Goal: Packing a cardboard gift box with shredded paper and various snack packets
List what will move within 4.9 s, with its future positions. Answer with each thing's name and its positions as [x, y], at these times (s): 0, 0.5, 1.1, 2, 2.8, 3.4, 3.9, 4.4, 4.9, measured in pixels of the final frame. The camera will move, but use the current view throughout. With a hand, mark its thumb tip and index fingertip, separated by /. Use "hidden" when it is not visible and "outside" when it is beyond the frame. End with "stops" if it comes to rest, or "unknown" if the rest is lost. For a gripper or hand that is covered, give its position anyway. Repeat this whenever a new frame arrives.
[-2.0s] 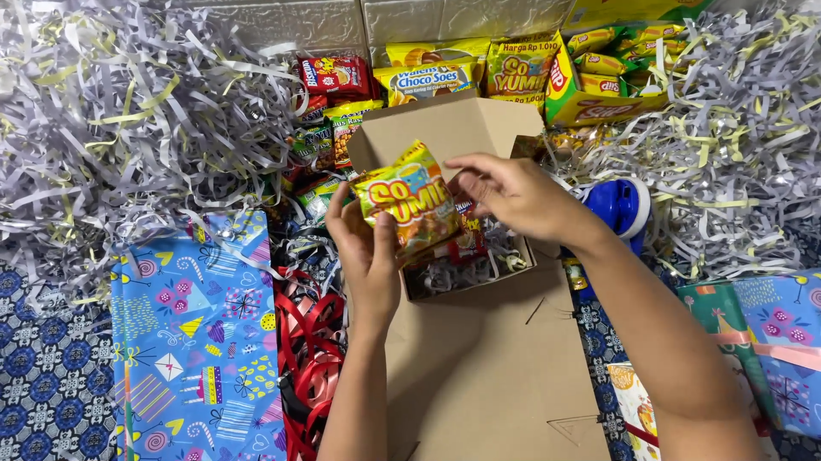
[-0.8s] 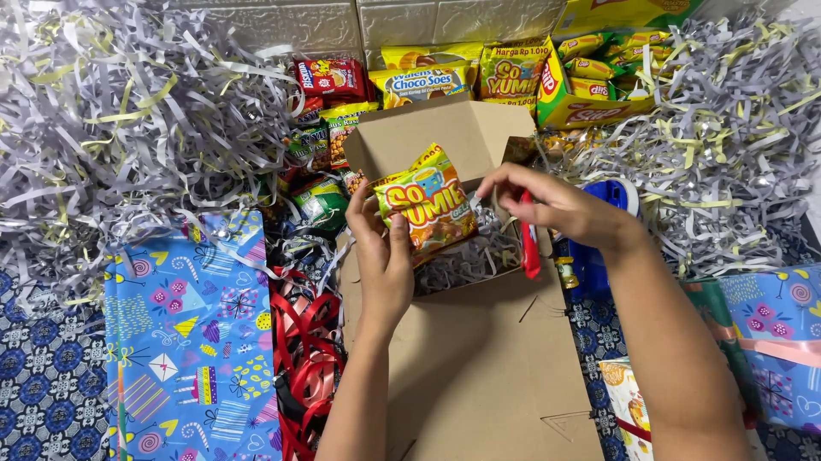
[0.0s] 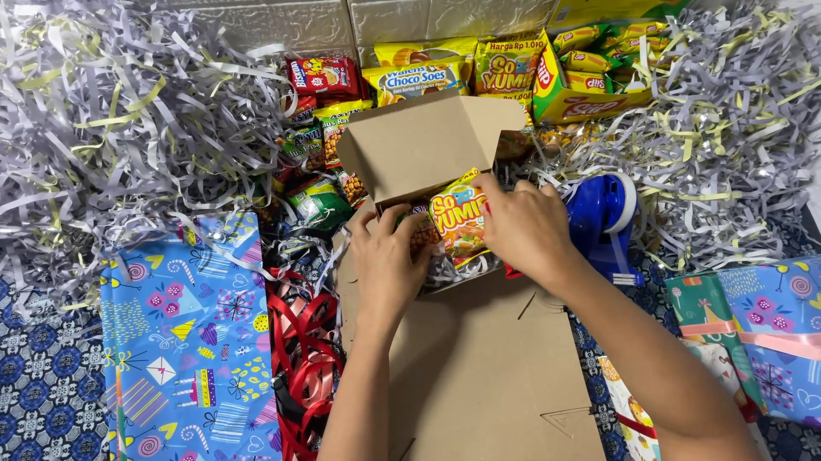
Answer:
red Biskuat snack packet: [512, 266] [479, 254] [431, 237] [423, 269] [425, 259] stops
yellow and green Siip snack packet: [585, 61] [585, 61] [585, 61] [585, 61] [585, 61] [581, 65] [561, 62] [472, 253] [468, 260]
red and green Asyik peanut packet: [421, 230] [417, 226] [408, 216] stops
left hand: [427, 247]/[421, 220] [420, 249]/[417, 218] [394, 226]/[366, 187] [423, 243]/[368, 179] [405, 230]/[368, 184] [401, 224]/[370, 185] [402, 224]/[371, 183] [401, 228]/[370, 186] [405, 227]/[367, 177]
right hand: [487, 214]/[480, 186] [459, 244]/[453, 212] [443, 234]/[449, 207] [427, 249]/[434, 250] [513, 113]/[511, 117] [581, 81]/[591, 46] [573, 58]/[559, 51] [473, 245]/[477, 240] [471, 254]/[467, 246]

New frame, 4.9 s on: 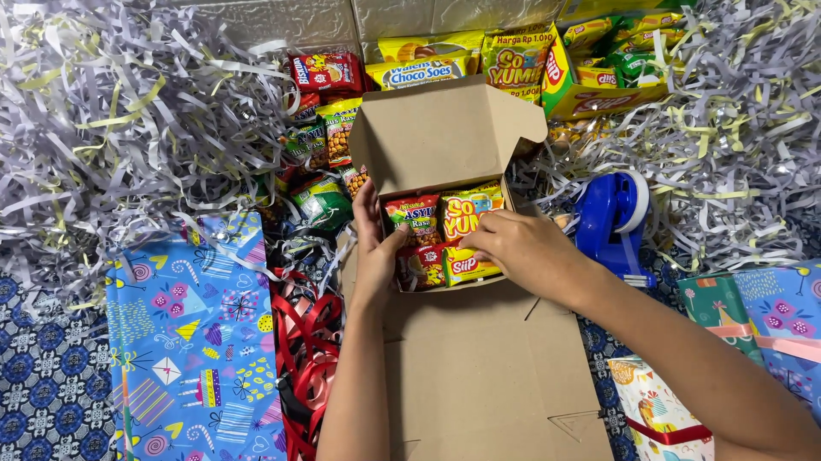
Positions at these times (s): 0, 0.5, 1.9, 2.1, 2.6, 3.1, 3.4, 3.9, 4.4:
left hand: [408, 227]/[369, 177] [404, 227]/[383, 190] [426, 283]/[439, 242] [446, 288]/[439, 243] [419, 260]/[396, 221] [425, 255]/[403, 229] [418, 248]/[358, 226] [404, 253]/[400, 240] [483, 270]/[483, 265]
right hand: [475, 256]/[471, 247] [485, 151]/[473, 48] [472, 270]/[435, 250] [488, 276]/[445, 254] [471, 267]/[449, 227] [516, 244]/[479, 226] [509, 219]/[482, 214] [504, 235]/[493, 196] [517, 219]/[499, 189]

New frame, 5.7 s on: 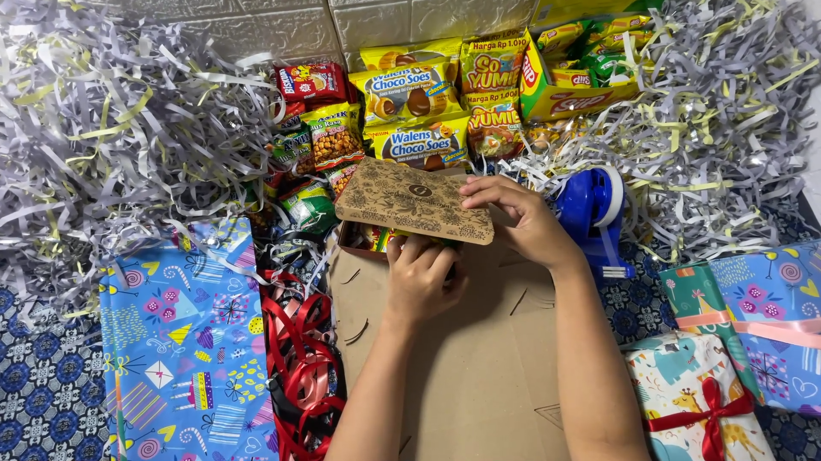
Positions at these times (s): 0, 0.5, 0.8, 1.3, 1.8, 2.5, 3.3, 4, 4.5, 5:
red and brown cardboard gift box: [413, 210] [412, 210] [410, 210] [408, 209] [402, 208] [398, 211] [397, 214] [396, 212] [392, 211] [387, 207]
left hand: [454, 260]/[453, 263] [457, 257]/[452, 263] [458, 261]/[457, 260] [452, 262]/[452, 258] [432, 257]/[435, 253] [437, 267]/[423, 263] [435, 275]/[427, 263] [427, 279]/[396, 241] [429, 280]/[430, 242] [417, 254]/[421, 239]
right hand: [471, 221]/[462, 206] [473, 222]/[457, 199] [473, 215]/[459, 201] [476, 198]/[459, 199] [465, 203]/[471, 205] [478, 218]/[439, 219] [468, 223]/[441, 223] [466, 241]/[431, 227] [469, 229]/[422, 230] [438, 254]/[417, 220]

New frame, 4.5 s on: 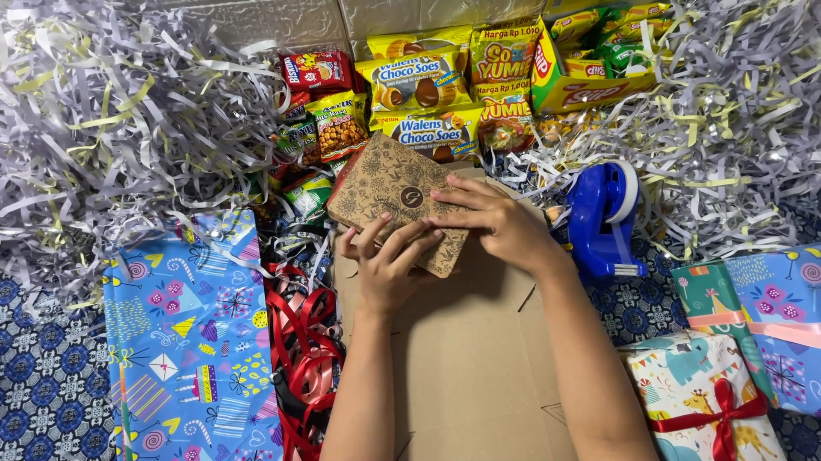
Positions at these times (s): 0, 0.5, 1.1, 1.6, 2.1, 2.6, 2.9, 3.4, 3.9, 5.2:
red and brown cardboard gift box: [399, 205] [394, 201] [391, 200] [394, 198] [390, 191] [401, 185] [402, 186] [395, 189] [389, 177] [390, 185]
left hand: [436, 275]/[438, 236] [424, 248]/[427, 234] [445, 268]/[436, 231] [440, 256]/[401, 216] [433, 240]/[368, 242] [451, 239]/[394, 198] [453, 250]/[390, 206] [443, 248]/[374, 206] [344, 224]/[382, 189] [355, 221]/[389, 193]
right hand: [478, 224]/[429, 225] [445, 249]/[424, 214] [464, 242]/[429, 212] [451, 238]/[431, 214] [449, 230]/[434, 199] [470, 203]/[453, 170] [469, 208]/[446, 175] [460, 220]/[434, 190] [453, 216]/[432, 187] [429, 246]/[404, 206]

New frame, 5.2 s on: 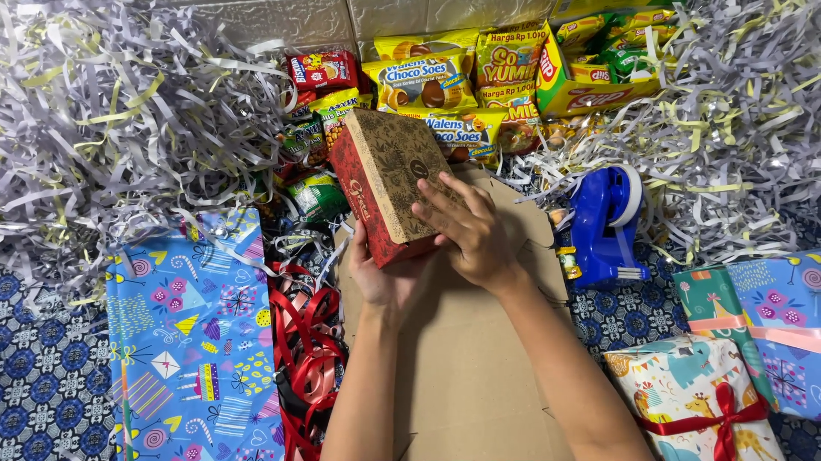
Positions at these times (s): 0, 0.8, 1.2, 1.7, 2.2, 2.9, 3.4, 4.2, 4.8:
left hand: [360, 221]/[393, 193] [380, 231]/[415, 234] [401, 235]/[431, 215] [389, 231]/[411, 204] [390, 234]/[415, 207] [402, 223]/[394, 193] [398, 225]/[402, 197] [408, 223]/[429, 204] [397, 224]/[391, 198]
right hand: [434, 246]/[409, 206] [429, 248]/[413, 211] [438, 234]/[419, 202] [440, 244]/[420, 198] [435, 230]/[419, 224] [445, 238]/[420, 202] [431, 236]/[421, 197] [447, 225]/[459, 200] [452, 235]/[446, 214]

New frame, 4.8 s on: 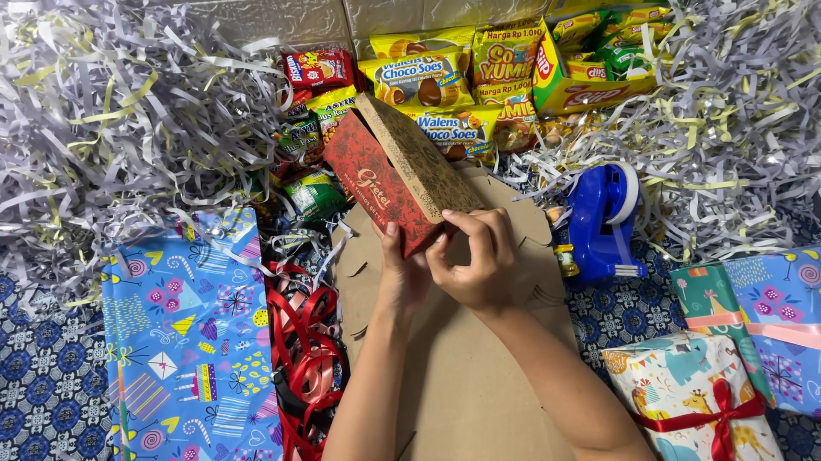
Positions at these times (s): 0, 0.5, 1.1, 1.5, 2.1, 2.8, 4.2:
red and brown cardboard gift box: [399, 177] [399, 177] [394, 179] [389, 184] [380, 185] [372, 195] [415, 221]
left hand: [395, 223]/[389, 196] [380, 223]/[442, 219] [371, 216]/[437, 210] [419, 236]/[410, 192] [426, 240]/[408, 193] [448, 251]/[411, 211] [445, 256]/[390, 243]
right hand: [450, 233]/[444, 212] [443, 223]/[429, 199] [436, 219]/[427, 214] [430, 233]/[428, 202] [431, 240]/[435, 188] [434, 275]/[435, 194] [414, 235]/[409, 144]

